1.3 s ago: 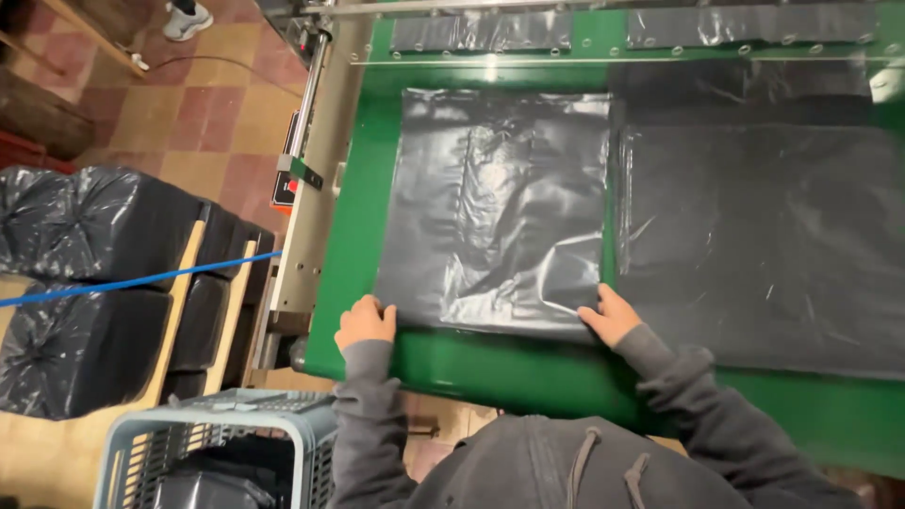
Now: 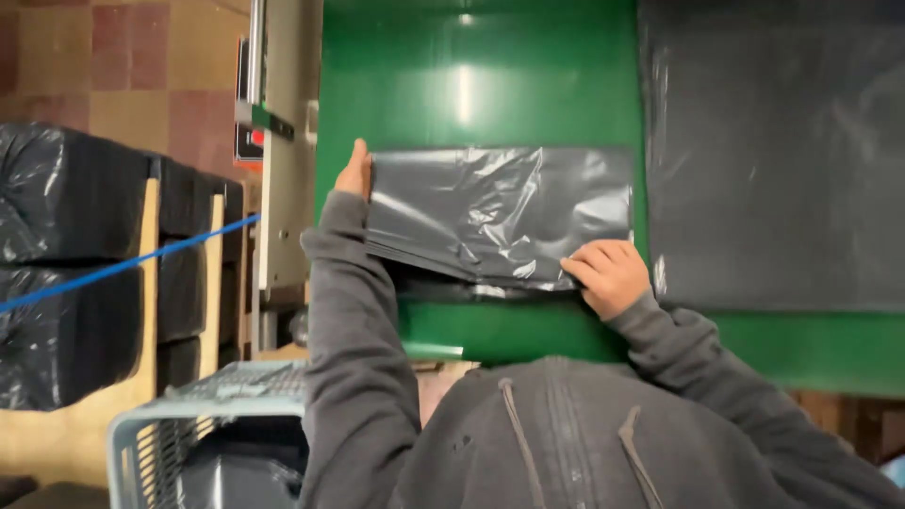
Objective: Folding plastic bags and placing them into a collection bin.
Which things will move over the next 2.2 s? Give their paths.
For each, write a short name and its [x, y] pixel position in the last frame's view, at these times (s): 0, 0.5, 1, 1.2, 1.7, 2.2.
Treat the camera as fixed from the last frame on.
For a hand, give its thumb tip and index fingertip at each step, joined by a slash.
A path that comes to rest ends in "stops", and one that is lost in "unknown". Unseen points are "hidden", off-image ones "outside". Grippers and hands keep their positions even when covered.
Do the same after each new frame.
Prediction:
small black plastic bag stack: [498, 219] [508, 221] [522, 253] [502, 268] [475, 272] [475, 272]
large black plastic bag stack: [781, 158] [781, 158] [781, 158] [781, 158] [746, 167] [761, 207]
left hand: [359, 137]/[376, 153] [427, 300]/[425, 287] [440, 248]/[445, 247] [445, 264]/[424, 262] [649, 287]/[623, 271] [647, 316]/[631, 305]
right hand: [586, 266]/[558, 260] [486, 322]/[477, 275] [572, 302]/[567, 298] [604, 311]/[604, 302] [900, 276]/outside outside

